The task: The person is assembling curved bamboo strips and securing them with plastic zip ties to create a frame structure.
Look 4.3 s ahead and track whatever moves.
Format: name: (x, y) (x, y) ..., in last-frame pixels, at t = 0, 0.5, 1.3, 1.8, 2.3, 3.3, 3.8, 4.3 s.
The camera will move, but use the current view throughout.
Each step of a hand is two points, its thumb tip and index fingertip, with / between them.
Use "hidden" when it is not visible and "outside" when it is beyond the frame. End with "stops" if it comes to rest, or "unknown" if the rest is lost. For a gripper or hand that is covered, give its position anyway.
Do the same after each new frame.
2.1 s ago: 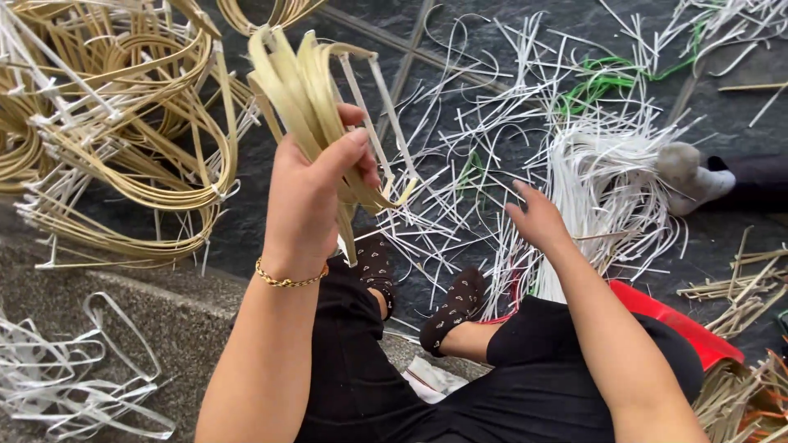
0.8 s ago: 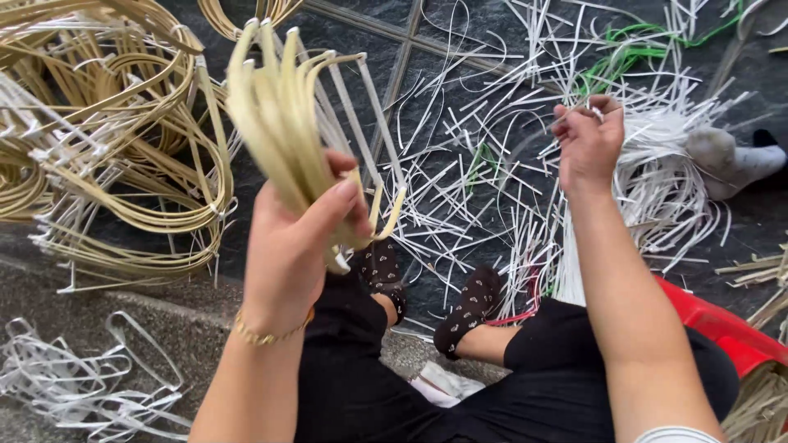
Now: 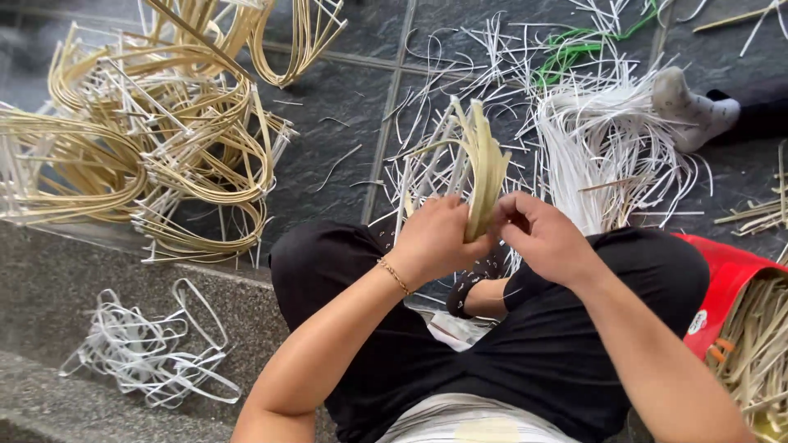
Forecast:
bundle of bamboo frames with white ties: (478, 170) (491, 255) (476, 268) (491, 273) (493, 261) (499, 283) (499, 278) (506, 281)
short white plastic tie: (499, 219) (502, 260) (517, 273) (537, 296) (507, 277) (533, 273) (541, 294) (541, 283)
left hand: (489, 237)/(473, 228) (479, 268)/(480, 253) (495, 319)/(504, 260) (503, 295)/(506, 288) (485, 262)/(484, 257) (526, 288)/(537, 283) (533, 312)/(541, 277) (542, 286)/(544, 263)
right hand: (499, 222)/(498, 218) (523, 280)/(510, 272) (512, 280)/(490, 279) (520, 281)/(529, 277) (527, 290)/(529, 287) (538, 258)/(526, 248) (556, 279)/(530, 276) (553, 269)/(561, 273)

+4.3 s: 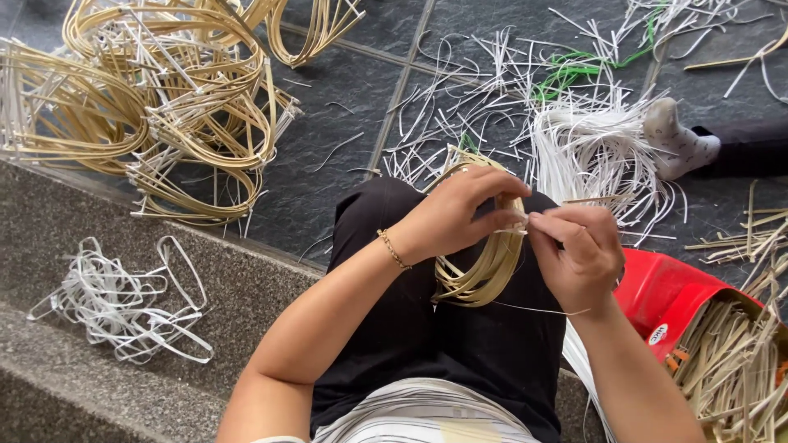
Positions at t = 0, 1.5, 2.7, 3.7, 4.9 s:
bundle of bamboo frames with white ties: (490, 240) (134, 90) (104, 159) stops
left hand: (520, 225)/(523, 206) (186, 145)/(157, 134) unknown
right hand: (531, 215)/(537, 214) (514, 237)/(510, 213) (430, 156)/(447, 133) (426, 164)/(442, 143) (499, 237)/(473, 245)

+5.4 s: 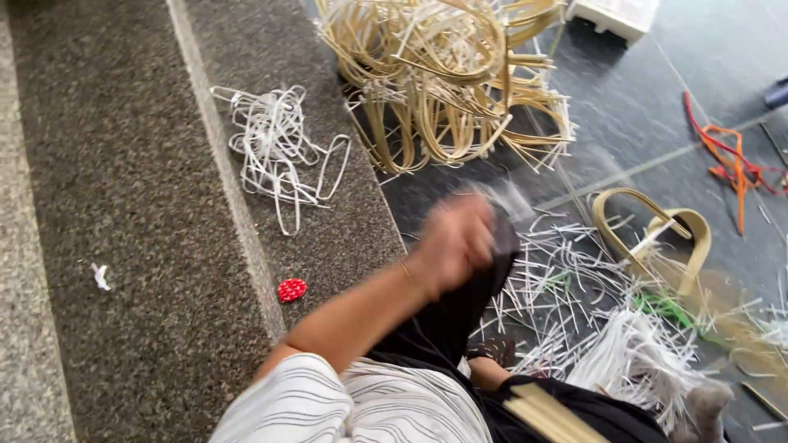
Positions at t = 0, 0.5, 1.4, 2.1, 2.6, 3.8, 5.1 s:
bunch of curved bamboo strips: hidden hidden (512, 321) (605, 350) (550, 298) (578, 325) (578, 325)
white plastic loop band: (502, 203) (351, 124) stops
left hand: (470, 209)/(474, 222) (287, 145)/(282, 145) (513, 314)/(526, 296) (596, 315)/(615, 316) (578, 255)/(598, 252) (545, 367)/(587, 379) (532, 414)/(573, 389)

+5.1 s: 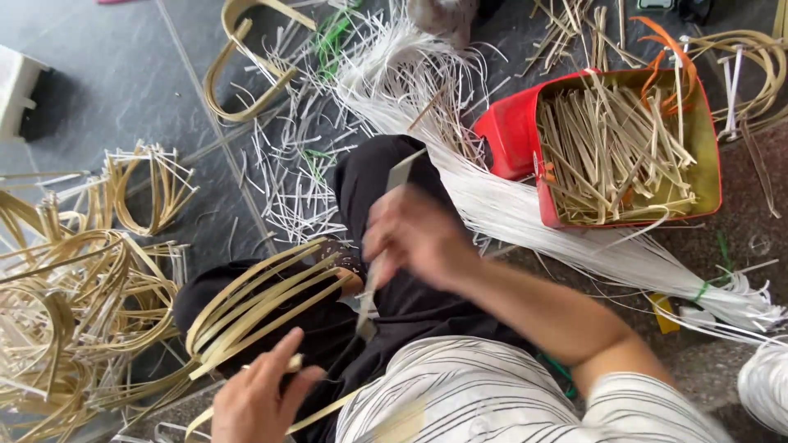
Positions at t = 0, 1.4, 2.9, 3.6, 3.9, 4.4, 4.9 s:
single curved bamboo strip: (203, 421) outside outside outside outside (218, 410) (222, 408)
short bamboo crosspiece: (384, 240) (336, 329) (336, 357) (328, 360) (332, 357) (336, 353) (341, 350)
left hand: (315, 369)/(294, 326) (167, 384)/(156, 364) (303, 340)/(305, 324) (305, 336)/(303, 322) (305, 335)/(302, 322) (300, 331)/(299, 327) (307, 331)/(306, 326)
right hand: (405, 204)/(392, 215) (330, 321)/(331, 330) (334, 346)/(332, 347) (322, 320)/(318, 311) (327, 314)/(324, 313) (496, 184)/(497, 183) (554, 209)/(555, 211)

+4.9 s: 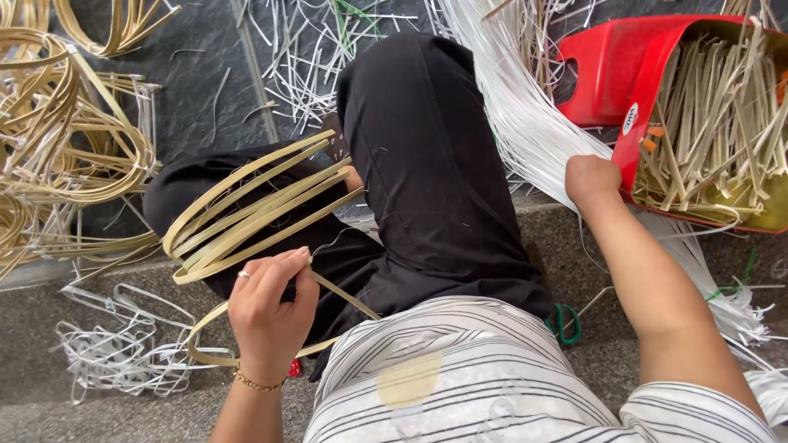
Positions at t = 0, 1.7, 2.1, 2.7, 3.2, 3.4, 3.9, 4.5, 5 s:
single curved bamboo strip: (193, 338) (201, 377) (204, 376) (192, 370) (187, 377) (184, 375) (189, 369) (176, 387) (187, 361)
short bamboo crosspiece: (342, 293) (349, 305) (343, 310) (335, 311) (333, 317) (330, 313) (339, 313) (333, 325) (336, 293)
long white plastic tie: hidden (462, 66) (435, 157) (393, 294) (304, 200) (309, 224) (323, 245) (267, 162) (327, 243)
left hand: (304, 263)/(304, 258) (318, 266)/(315, 262) (318, 267)/(315, 262) (320, 260)/(314, 252) (321, 270)/(315, 252) (321, 267)/(312, 259) (337, 262)/(324, 264) (335, 280)/(317, 291) (314, 254)/(321, 244)
right hand: (580, 173)/(579, 175) outside (468, 106)/(462, 86) (331, 254)/(320, 264) (338, 218)/(346, 217) (339, 252)/(333, 245) (314, 264)/(325, 253) (322, 230)/(342, 230) (336, 240)/(333, 238)

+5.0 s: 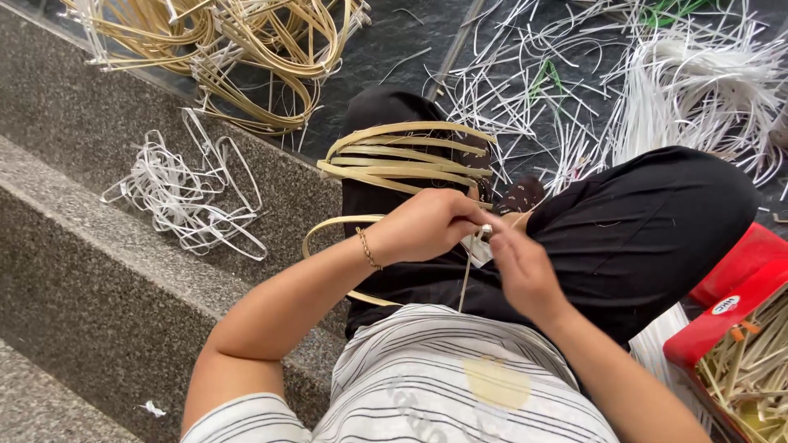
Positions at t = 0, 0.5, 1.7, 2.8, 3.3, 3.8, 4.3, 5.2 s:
single curved bamboo strip: (307, 239) (311, 251) (296, 261) (298, 268) (313, 252) (318, 243) (317, 260) (327, 300)
short bamboo crosspiece: (467, 273) (480, 283) (462, 290) (458, 279) (476, 293) (472, 282) (488, 291) (528, 235)
long white plastic tie: (486, 230) (506, 248) (492, 220) (624, 241) (589, 199) (583, 281) (521, 260) (595, 123)
left hand: (475, 231)/(482, 227) (491, 258)/(492, 250) (456, 270)/(464, 262) (466, 230)/(458, 224) (485, 264)/(476, 256) (477, 240)/(480, 230) (498, 270)/(504, 263) (480, 188)/(490, 177)
right hand: (497, 233)/(484, 229) (503, 218)/(506, 217) (450, 276)/(443, 272) unknown

